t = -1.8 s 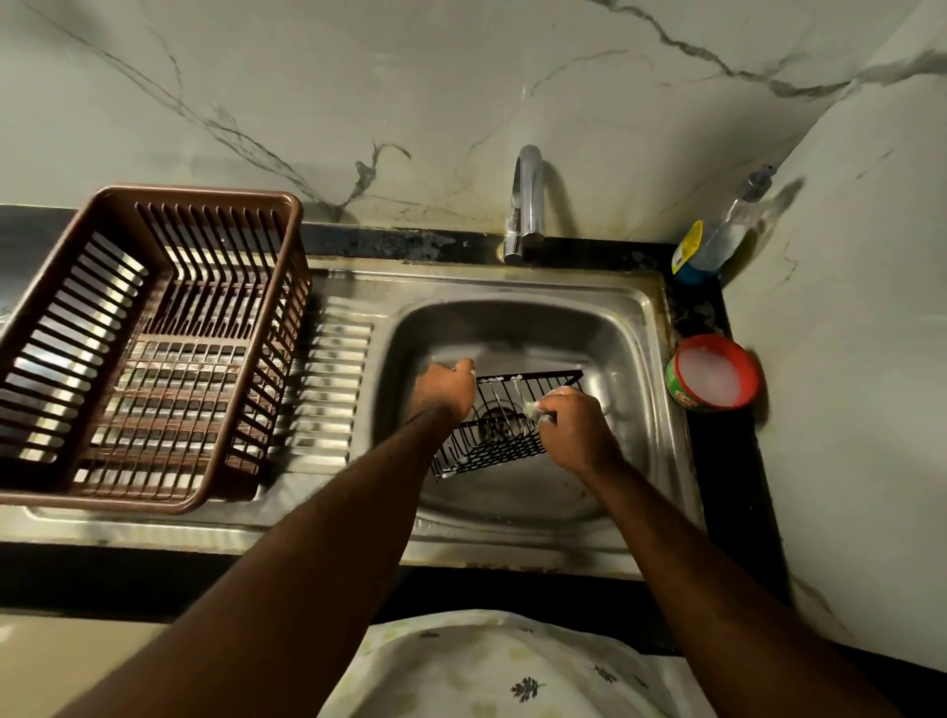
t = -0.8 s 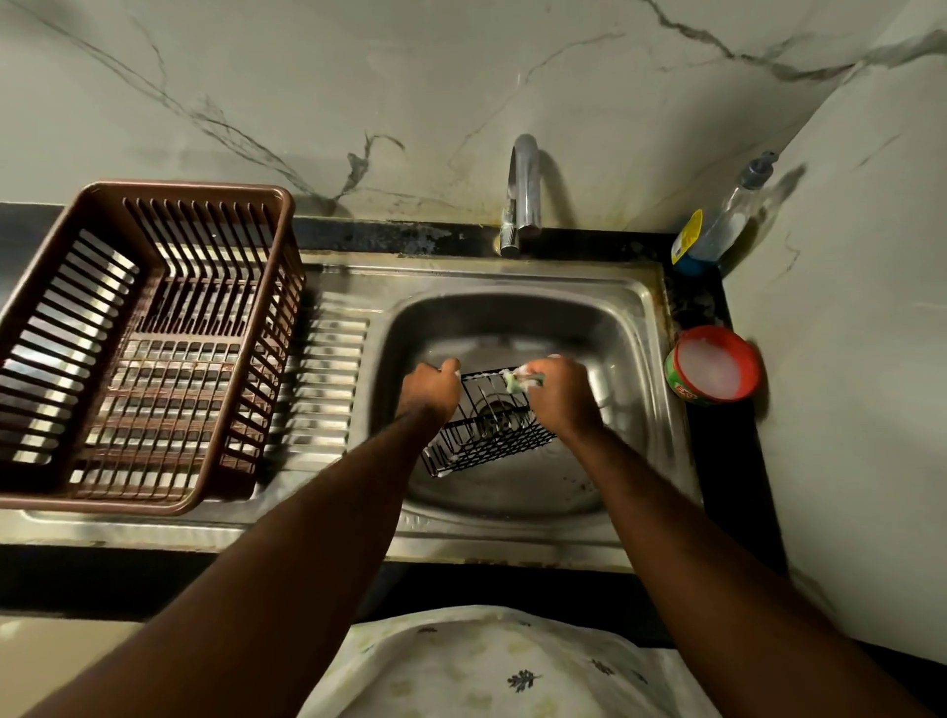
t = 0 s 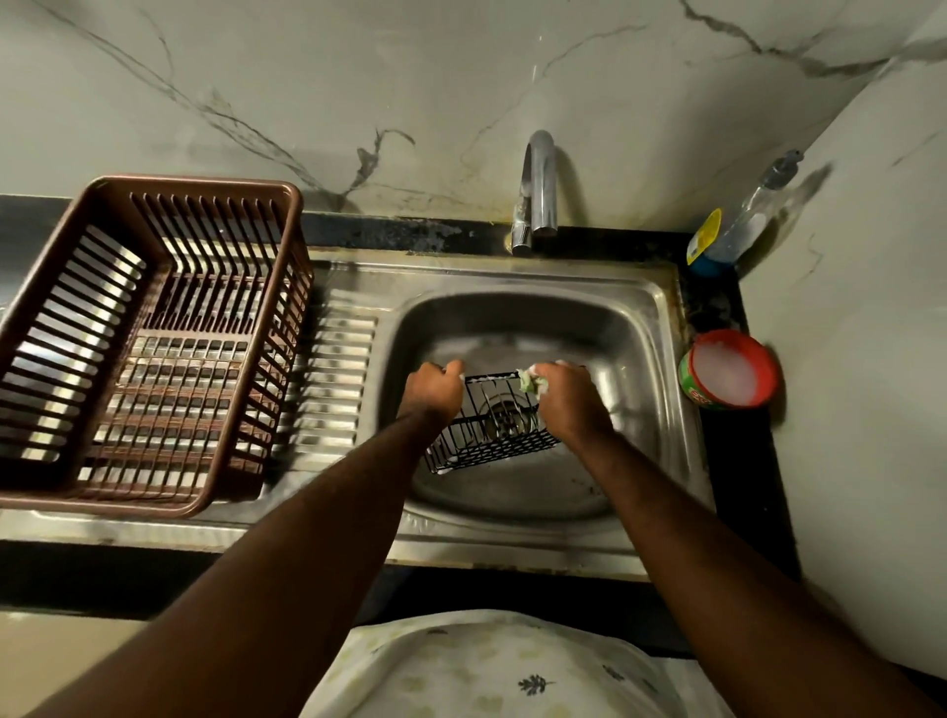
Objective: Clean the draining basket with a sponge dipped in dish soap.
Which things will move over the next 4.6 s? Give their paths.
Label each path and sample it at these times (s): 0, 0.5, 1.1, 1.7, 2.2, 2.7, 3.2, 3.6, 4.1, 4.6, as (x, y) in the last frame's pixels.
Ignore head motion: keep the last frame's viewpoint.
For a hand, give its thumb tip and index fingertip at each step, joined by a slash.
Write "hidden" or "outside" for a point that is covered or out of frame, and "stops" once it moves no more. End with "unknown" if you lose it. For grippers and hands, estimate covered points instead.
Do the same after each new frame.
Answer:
green sponge: (531, 383) (562, 403) (564, 414) (558, 381) (583, 370) (527, 370) (560, 385) (558, 378) (571, 398) (569, 362)
right hand: (553, 391)/(533, 372) (575, 410)/(559, 398) (572, 424)/(561, 416) (566, 399)/(563, 374) (593, 384)/(592, 377) (539, 379)/(531, 377) (582, 406)/(567, 382) (566, 389)/(566, 384) (559, 395)/(574, 391) (573, 396)/(575, 372)

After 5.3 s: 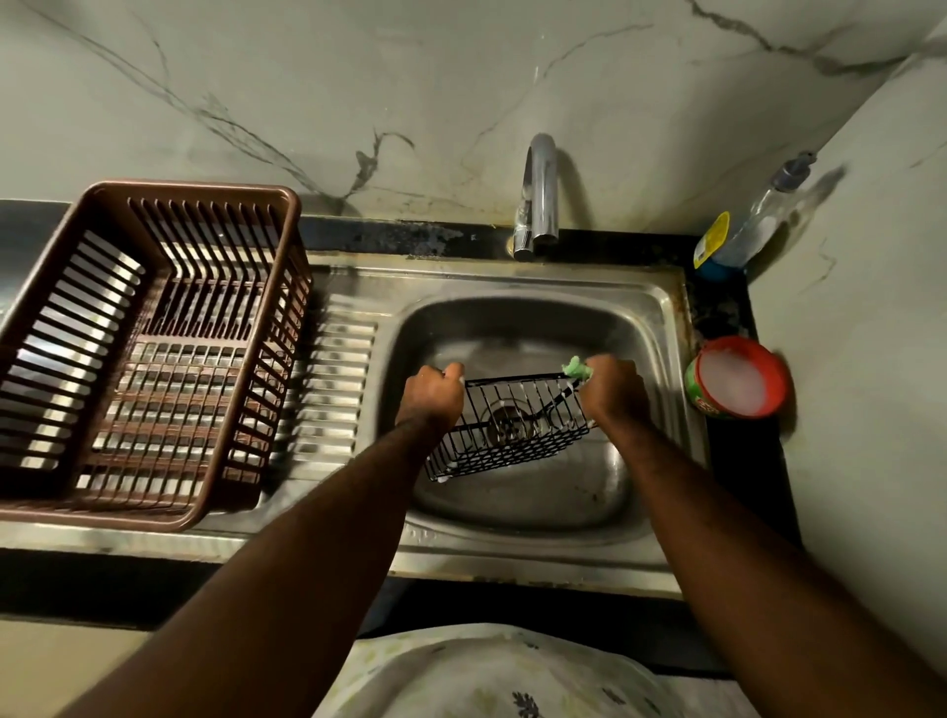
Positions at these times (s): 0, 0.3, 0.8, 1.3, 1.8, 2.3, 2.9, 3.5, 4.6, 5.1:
black wire basket: (507, 423) (510, 420) (510, 427) (525, 414) (530, 406) (523, 433) (506, 433) (512, 438) (497, 452) (499, 460)
green sponge: (576, 370) (595, 375) (590, 378) (614, 367) (615, 374) (611, 375) (605, 389) (545, 430) (542, 434) (497, 458)
left hand: (452, 367)/(451, 389) (456, 359)/(454, 377) (444, 349)/(444, 377) (440, 351)/(448, 372) (470, 363)/(468, 371) (455, 395)/(450, 407) (454, 407)/(450, 423) (456, 407)/(474, 445) (473, 403)/(418, 421) (481, 411)/(415, 412)
right hand: (598, 385)/(592, 373) (593, 389)/(594, 399) (588, 383)/(579, 392) (616, 376)/(603, 383) (618, 365)/(598, 383) (610, 376)/(607, 395) (591, 394)/(610, 364) (554, 461)/(544, 427) (551, 457)/(547, 425) (512, 481)/(502, 436)

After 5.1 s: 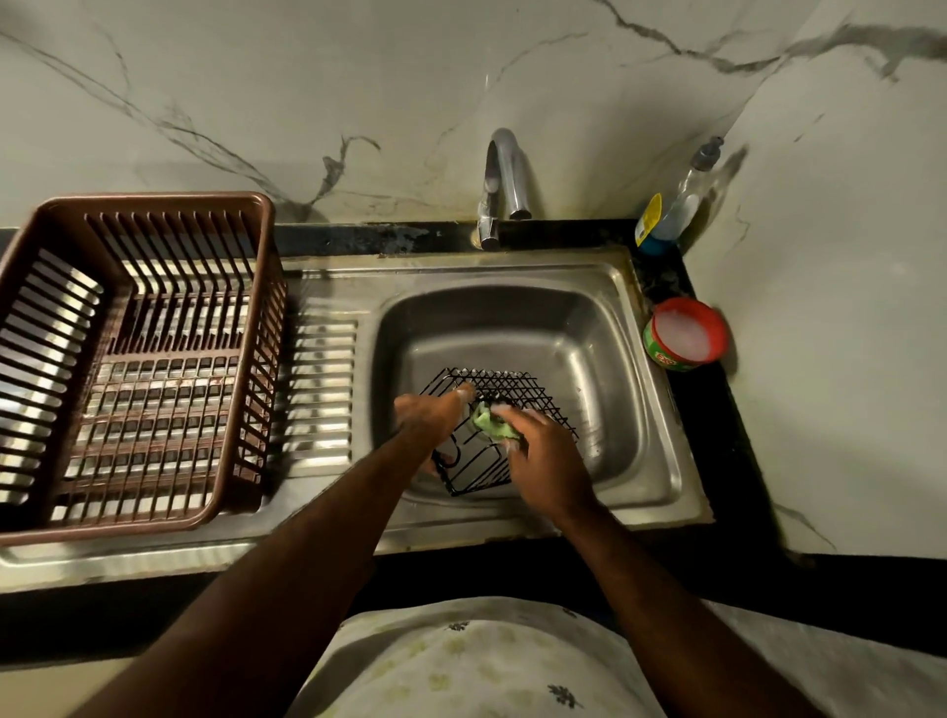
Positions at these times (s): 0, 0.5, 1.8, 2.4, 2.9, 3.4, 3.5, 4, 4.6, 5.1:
green sponge: (494, 423) (522, 427) (539, 445) (546, 439) (520, 426) (522, 437) (539, 437) (475, 430) (540, 437) (475, 432)
left hand: (472, 386)/(406, 398) (486, 377)/(422, 384) (479, 390)/(411, 390) (471, 394)/(413, 395) (474, 389)/(415, 392) (471, 390)/(407, 402) (471, 390)/(410, 405) (472, 392)/(426, 401) (476, 390)/(411, 390) (472, 390)/(418, 391)
right hand: (511, 441)/(497, 402) (539, 439)/(517, 400) (546, 448)/(543, 446) (557, 442)/(556, 441) (520, 435)/(523, 430) (528, 445)/(521, 437) (553, 447)/(542, 442) (486, 442)/(480, 428) (547, 441)/(550, 439) (485, 446)/(476, 424)

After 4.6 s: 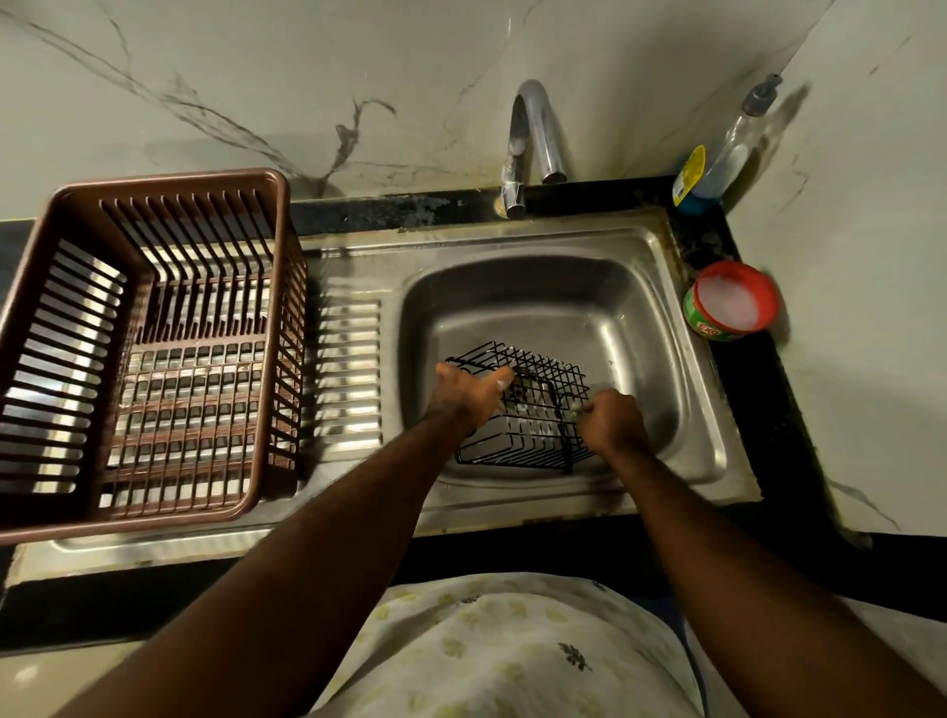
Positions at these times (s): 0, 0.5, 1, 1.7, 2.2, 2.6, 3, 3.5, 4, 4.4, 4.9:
green sponge: (574, 415) (508, 413) (554, 408) (583, 389) (496, 397) (566, 400) (543, 388) (518, 386) (575, 403) (525, 386) (582, 379)
left hand: (507, 369)/(439, 370) (503, 369)/(446, 371) (503, 369)/(438, 370) (492, 369)/(429, 380) (494, 371)/(439, 379) (486, 380)/(450, 403) (488, 372)/(448, 377) (502, 360)/(444, 364) (513, 359)/(452, 366) (504, 364)/(455, 364) (504, 360)/(439, 364)
right hand: (582, 419)/(584, 416) (519, 427)/(509, 404) (554, 420)/(557, 421) (589, 404)/(585, 392) (513, 419)/(496, 409) (575, 408)/(569, 408) (558, 400)/(548, 393) (537, 397)/(524, 397) (591, 411)/(579, 408) (531, 389)/(533, 389) (586, 382)/(587, 369)

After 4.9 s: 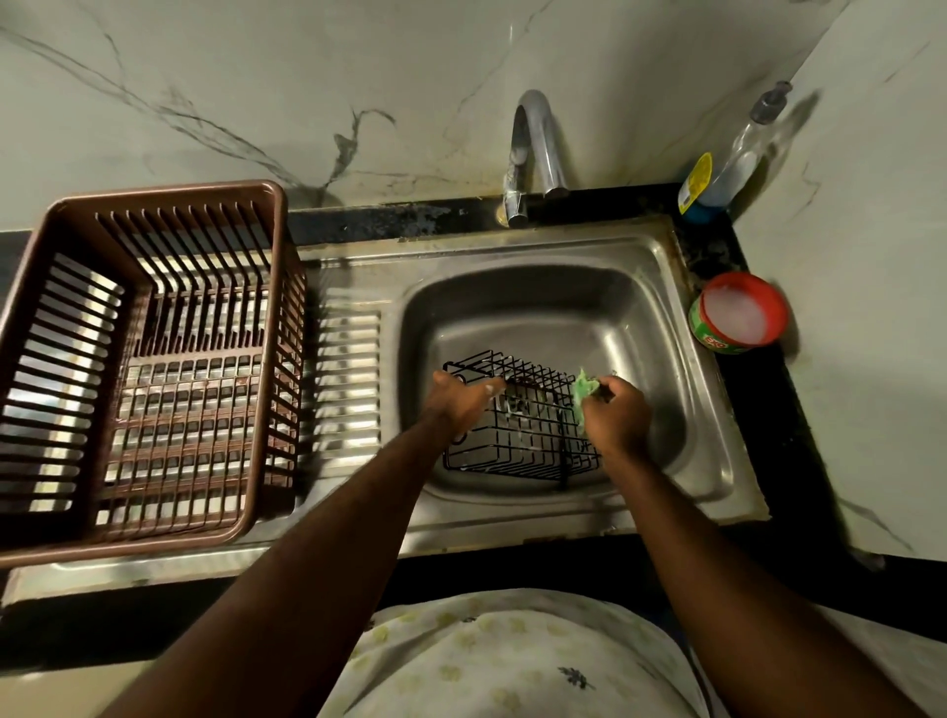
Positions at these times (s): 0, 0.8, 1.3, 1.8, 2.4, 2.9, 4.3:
green sponge: (584, 392) (457, 382) (541, 392) (565, 382) (560, 383) (539, 361) (544, 365)
left hand: (506, 375)/(439, 377) (465, 376)/(473, 390) (466, 352)/(469, 387) (472, 356)/(475, 383) (466, 355)/(462, 384) (471, 353)/(470, 390) (464, 371)/(445, 365)
right hand: (588, 396)/(590, 383) (486, 391)/(472, 370) (558, 399)/(549, 381) (570, 391)/(567, 379) (581, 393)/(565, 375) (542, 374)/(540, 369) (547, 378)/(547, 370)

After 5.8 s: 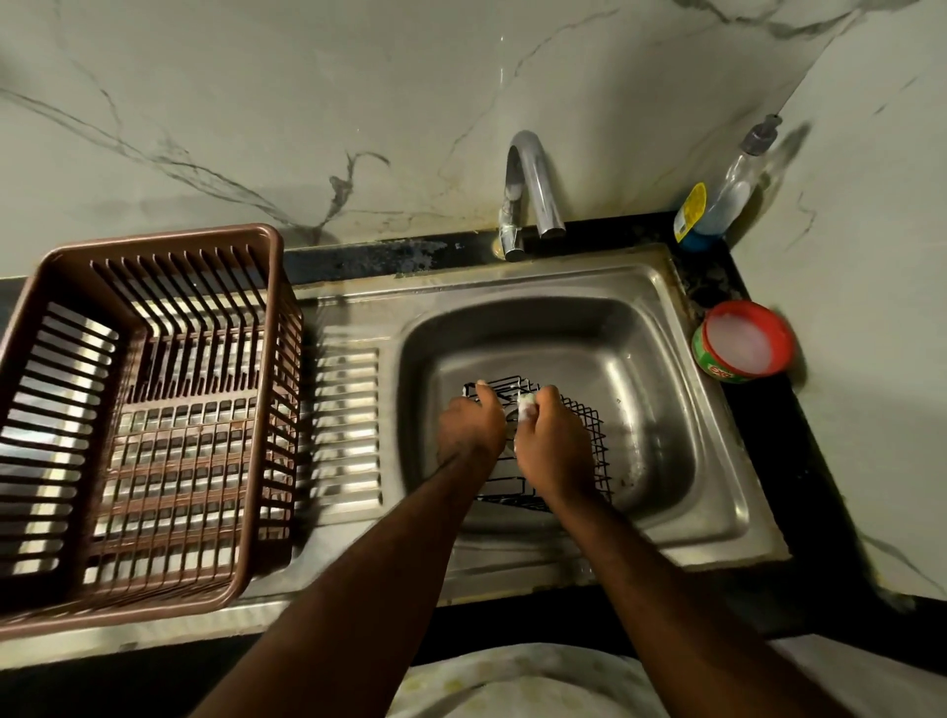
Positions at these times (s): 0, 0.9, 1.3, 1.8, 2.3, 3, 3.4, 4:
black wire basket: (534, 446) (538, 443) (538, 449) (536, 438) (538, 418) (551, 405) (565, 396) (588, 412)
green sponge: (527, 404) (534, 429) (552, 431) (575, 433) (608, 470) (620, 512) (694, 493) (552, 377)
left hand: (482, 374)/(485, 419) (483, 387)/(480, 405) (484, 400)/(475, 398) (506, 369)/(506, 397) (603, 419)/(563, 429) (505, 346)/(498, 381) (510, 394)/(535, 393) (548, 393)/(536, 393)
right hand: (530, 405)/(535, 407) (537, 430)/(539, 432) (588, 447)/(612, 443) (588, 418)/(578, 420) (629, 383)/(595, 412) (626, 430)/(587, 437) (666, 409)/(665, 417) (561, 338)/(548, 324)

